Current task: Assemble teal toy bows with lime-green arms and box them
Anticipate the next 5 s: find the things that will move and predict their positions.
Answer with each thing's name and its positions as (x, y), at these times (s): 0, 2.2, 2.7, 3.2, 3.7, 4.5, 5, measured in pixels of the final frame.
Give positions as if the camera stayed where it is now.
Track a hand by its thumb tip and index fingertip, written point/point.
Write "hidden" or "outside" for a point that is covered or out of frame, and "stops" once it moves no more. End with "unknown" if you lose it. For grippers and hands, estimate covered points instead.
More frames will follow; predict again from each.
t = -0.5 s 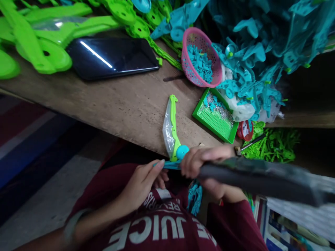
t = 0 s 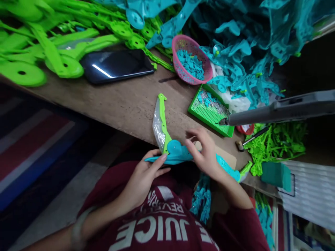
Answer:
teal toy bow with lime-green arms: (202, 155) (198, 146) (200, 146) (198, 149) (200, 148) (202, 154) (200, 150)
small black-handled hammer: (252, 137) (252, 137) (252, 137) (252, 137) (252, 137) (256, 140) (295, 156)
left hand: (167, 154)/(166, 154) (204, 158)/(209, 142) (206, 159)/(210, 143) (198, 162)/(204, 147) (198, 161)/(204, 147) (196, 162)/(208, 154) (218, 172)/(230, 171)
right hand: (184, 144)/(183, 136) (240, 128)/(244, 131) (254, 126)/(252, 127) (223, 158)/(218, 159) (222, 159)/(217, 160) (247, 142)/(244, 144) (291, 159)/(289, 147)

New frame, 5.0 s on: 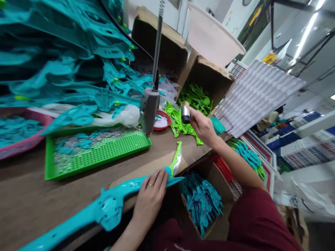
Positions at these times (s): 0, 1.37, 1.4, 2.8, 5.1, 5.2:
teal toy bow with lime-green arms: (109, 205) (105, 203) (101, 210) (76, 243) (144, 178) (144, 179)
small black-handled hammer: (189, 117) (207, 180) (207, 181) (118, 232) (182, 139) (182, 139)
left hand: (162, 186)/(172, 171) (138, 211)/(137, 192) (127, 219)/(125, 199) unknown
right hand: (189, 122)/(183, 114) (193, 167)/(190, 156) (194, 167)/(191, 157) (128, 219)/(125, 206) (208, 183)/(207, 188) (203, 187)/(200, 192)

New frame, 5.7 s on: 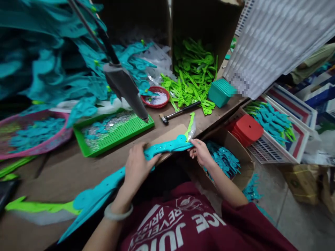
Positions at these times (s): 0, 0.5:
left hand: (158, 153)/(149, 144) (159, 159)/(154, 149)
right hand: (190, 140)/(190, 144) (198, 149)/(198, 150)

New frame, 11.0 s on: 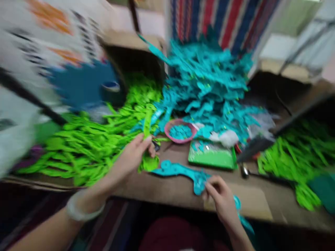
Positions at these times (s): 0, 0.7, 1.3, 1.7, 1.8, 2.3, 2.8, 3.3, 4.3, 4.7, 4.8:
teal bow half shell: (199, 179) (209, 185) (209, 185) (209, 185) (209, 185) (209, 188) (214, 191) (210, 189) stops
lime-green bow arm piece: (148, 139) (201, 206) (205, 198) (204, 200) (204, 200) (187, 198) (193, 202) (195, 185) (208, 203) (209, 203) (210, 201)
left hand: (154, 137)/(154, 142) (211, 214)/(211, 202) (206, 215)/(209, 198) (205, 213)/(209, 198) (204, 208)/(209, 199) (193, 199)/(192, 198) (198, 202)/(203, 197) (198, 199)/(201, 191) (208, 213)/(208, 190) (213, 202)/(214, 204) (214, 199)/(218, 195)
right hand: (204, 184)/(202, 191) (223, 207)/(223, 211) (206, 210)/(208, 215) (206, 211)/(209, 219) (205, 212)/(208, 220) (233, 200)/(231, 200) (202, 209)/(193, 208) (195, 219)/(196, 213) (218, 196)/(215, 198) stops

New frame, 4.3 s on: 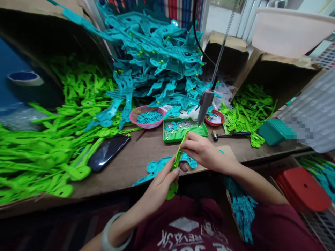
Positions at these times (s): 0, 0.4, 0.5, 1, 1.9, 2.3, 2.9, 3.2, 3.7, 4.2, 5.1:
lime-green bow arm piece: (177, 160) (178, 160) (179, 158) (182, 153) (184, 159) (186, 161) (184, 159) (185, 159) (184, 158) (185, 161) (181, 161)
left hand: (178, 167)/(179, 153) (181, 158)/(185, 161) (182, 156)/(187, 154) (181, 158)/(185, 150) (183, 167)/(186, 153) (184, 168)/(189, 157) (184, 167)/(186, 155) (183, 166)/(187, 156) (183, 166)/(187, 156) (183, 168)/(187, 157) (180, 170)/(184, 159)
right hand: (182, 150)/(181, 154) (183, 150)/(181, 154) (185, 150)/(182, 153) (187, 151)/(185, 153) (188, 159)/(189, 162) (190, 163)/(192, 164) (188, 159)/(185, 160) (190, 157)/(188, 160) (190, 158)/(188, 159) (191, 161)/(187, 160) (185, 162)/(181, 162)

